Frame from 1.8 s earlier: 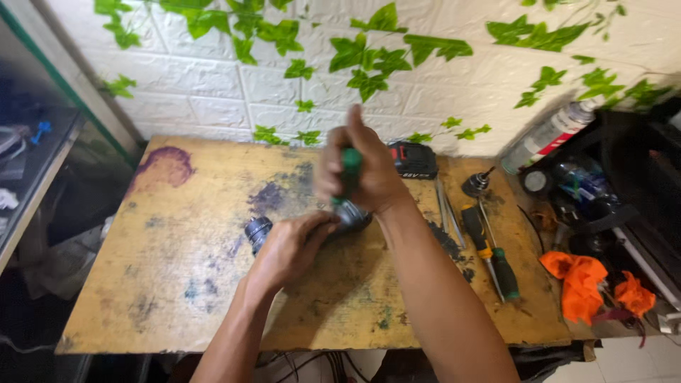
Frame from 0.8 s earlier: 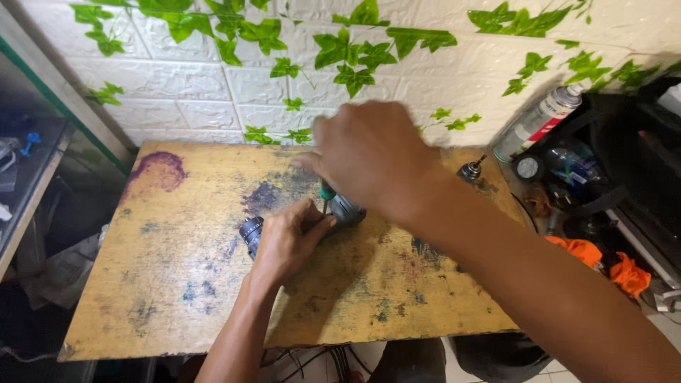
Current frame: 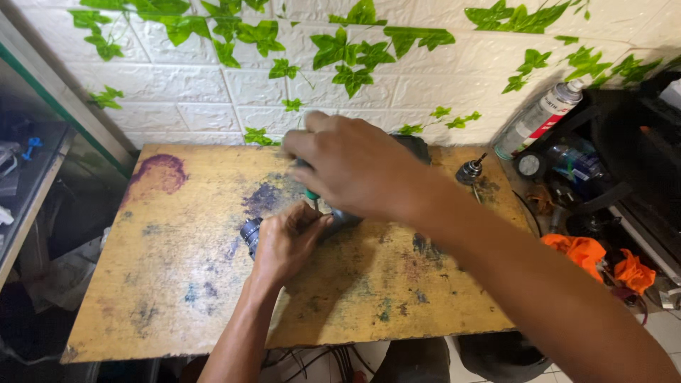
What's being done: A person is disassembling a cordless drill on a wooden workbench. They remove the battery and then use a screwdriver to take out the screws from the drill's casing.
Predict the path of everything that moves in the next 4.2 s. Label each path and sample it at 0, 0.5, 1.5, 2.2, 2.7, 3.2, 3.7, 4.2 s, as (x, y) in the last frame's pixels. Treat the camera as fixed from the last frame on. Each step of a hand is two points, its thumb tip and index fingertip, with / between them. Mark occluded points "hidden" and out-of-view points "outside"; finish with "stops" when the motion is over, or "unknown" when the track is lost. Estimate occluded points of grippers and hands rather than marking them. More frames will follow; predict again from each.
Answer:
green and black screwdriver: (311, 193) (310, 168) (325, 172) (492, 231) (515, 241) (426, 213) (314, 171) (305, 165)
left hand: (329, 221)/(309, 231) (318, 227)/(314, 222) (331, 224)/(327, 222) (373, 224)/(369, 228) (435, 251)/(430, 232) unknown
right hand: (292, 174)/(296, 163) (301, 184)/(303, 133) (329, 199)/(322, 198) (460, 244)/(457, 233) (481, 247)/(480, 236) (378, 219)/(394, 199) (313, 196)/(322, 164) (303, 197)/(314, 164)

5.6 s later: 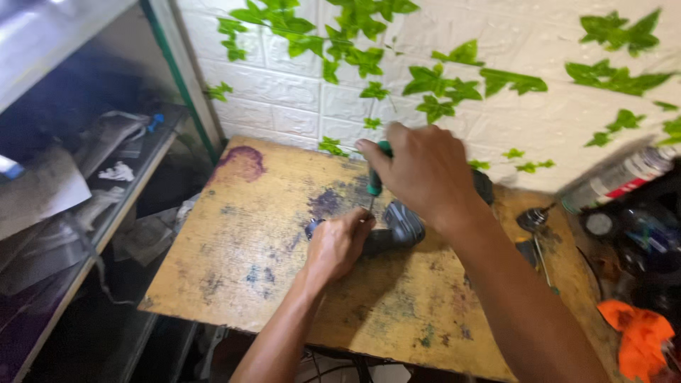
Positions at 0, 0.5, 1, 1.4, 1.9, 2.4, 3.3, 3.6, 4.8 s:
green and black screwdriver: (375, 181) (380, 179) (387, 184) (379, 184) (375, 180) (373, 168) (587, 293) (561, 299) (549, 309)
left hand: (370, 226)/(368, 223) (377, 223)/(378, 219) (374, 224)/(372, 221) (376, 223)/(378, 214) (375, 222)/(365, 224) (372, 219)/(358, 221) (384, 236)/(380, 226) (363, 235)/(362, 237) (462, 230)/(472, 219)
right hand: (361, 146)/(397, 162) (385, 168)/(368, 155) (397, 164)/(377, 167) (374, 161)/(380, 162) (361, 147)/(382, 151) (362, 206)/(368, 197) (528, 283)/(524, 274) (514, 296)/(519, 283) (510, 301)/(513, 288)

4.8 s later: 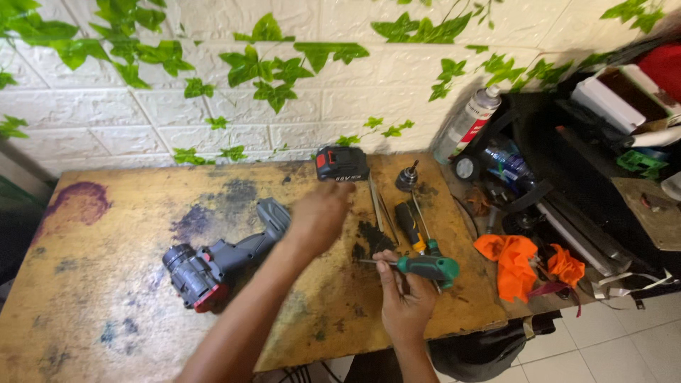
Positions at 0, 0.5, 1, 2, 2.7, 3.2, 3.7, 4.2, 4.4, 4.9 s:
green and black screwdriver: (417, 266) (288, 180) (241, 181) (244, 178) (207, 186) (220, 178) (222, 180) (265, 166) (272, 174) (230, 181)
grey cordless drill: (231, 255) (241, 255) (223, 255) (221, 256) (219, 257) (221, 255) (199, 269) stops
left hand: (338, 210)/(346, 197) (233, 241)/(238, 222) (257, 235)/(260, 231) (256, 224)/(262, 216) (257, 224)/(259, 217) (261, 226)/(263, 220) (198, 192)/(209, 180) (221, 189)/(210, 137) (264, 202)/(243, 164) (273, 207)/(244, 186)
right hand: (382, 269)/(385, 256) (267, 211)/(263, 200) (231, 211)/(246, 203) (245, 95)/(236, 151) (198, 165)/(182, 143) (215, 105)/(206, 170) (231, 106)/(210, 162) (309, 106)/(333, 95) (314, 97)/(298, 95) (215, 166)/(215, 134)

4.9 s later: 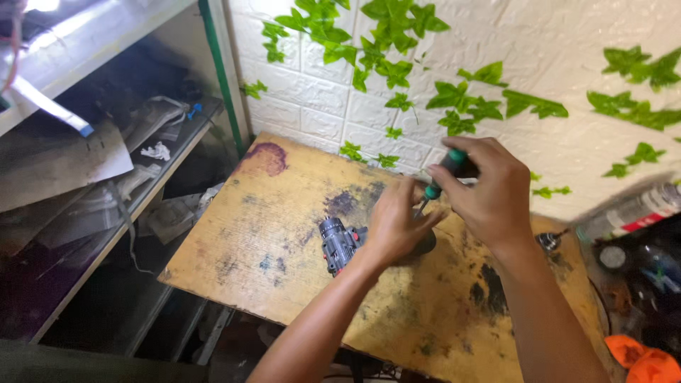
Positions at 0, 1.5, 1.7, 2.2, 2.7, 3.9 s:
green and black screwdriver: (439, 181) (499, 205) (529, 220) (656, 354) (620, 329) (432, 205)
grey cordless drill: (370, 243) (366, 236) (368, 237) (365, 245) (356, 241) (319, 247)
left hand: (441, 214)/(422, 187) (410, 235)/(400, 232) (406, 227)/(392, 224) (492, 259)/(489, 250) (455, 247)/(444, 196) (395, 240)/(396, 231)
right hand: (432, 165)/(447, 140) (445, 217)/(449, 202) (473, 220)/(476, 207) (569, 312)/(579, 304) (673, 335)/(673, 314) (422, 204)/(438, 181)

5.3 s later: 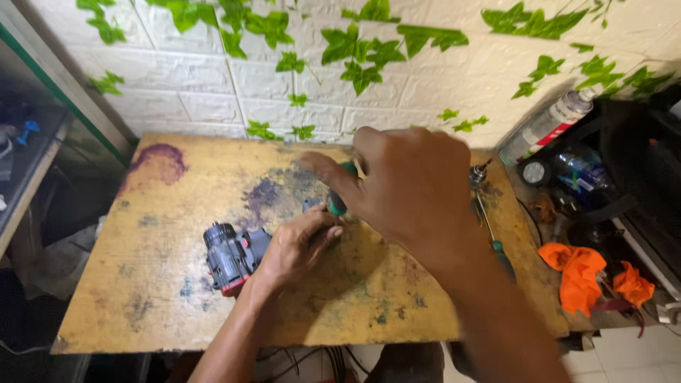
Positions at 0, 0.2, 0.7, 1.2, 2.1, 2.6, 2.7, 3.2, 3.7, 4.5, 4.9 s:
green and black screwdriver: (338, 198) (341, 203) (342, 204) (342, 211) (338, 212) (339, 188) (340, 202) (349, 178) (469, 177) (503, 223) (335, 140)
grey cordless drill: (263, 248) (264, 247) (263, 248) (264, 248) (265, 247) (262, 248) (265, 247) (262, 247) (267, 248) (273, 244) (286, 241)
left hand: (340, 231)/(340, 228) (342, 235)/(343, 228) (338, 233)/(340, 230) (340, 235)/(342, 229) (341, 234)/(343, 226) (340, 237)/(340, 223) (337, 235)/(331, 235) (333, 251)/(331, 222) (360, 228)/(357, 226) (313, 194)/(308, 175) (303, 205)/(309, 191)
right hand: (309, 165)/(375, 184) (321, 182)/(370, 193) (328, 210)/(358, 178) (353, 206)/(337, 191) (351, 209)/(332, 198) (333, 210)/(320, 160) (332, 227)/(339, 186) (339, 214)/(333, 208) (413, 207)/(414, 197) (438, 231)/(449, 212) (319, 179)/(317, 167)

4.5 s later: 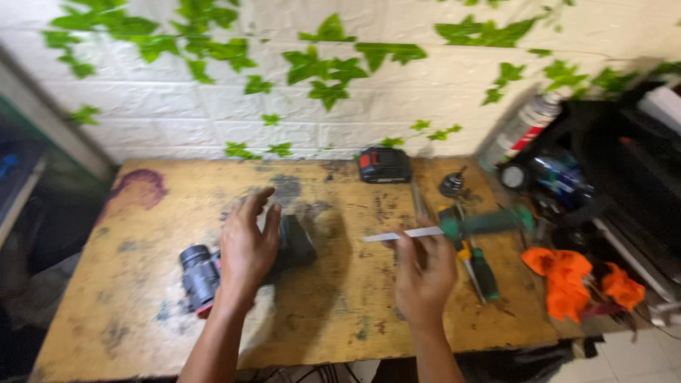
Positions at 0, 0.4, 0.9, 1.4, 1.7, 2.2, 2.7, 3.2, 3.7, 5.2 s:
green and black screwdriver: (463, 227) (291, 156) (279, 160) (283, 158) (271, 164) (246, 173) (240, 176) (253, 183) (249, 190) (262, 171)
left hand: (279, 210)/(275, 191) (271, 221)/(277, 208) (264, 226)/(278, 210) (267, 227)/(277, 213) (269, 227)/(278, 213) (268, 220)/(273, 220) (273, 217)/(278, 213) (278, 217)/(280, 202) (277, 215)/(280, 205) (274, 206)/(267, 214)
right hand: (400, 239)/(412, 219) (278, 195)/(276, 183) (267, 198)/(269, 194) (267, 197)/(271, 195) (265, 200)/(265, 195) (239, 164)/(249, 150) (237, 105)/(223, 164) (265, 176)/(252, 182) (256, 191)/(243, 184) (256, 205)/(267, 188)

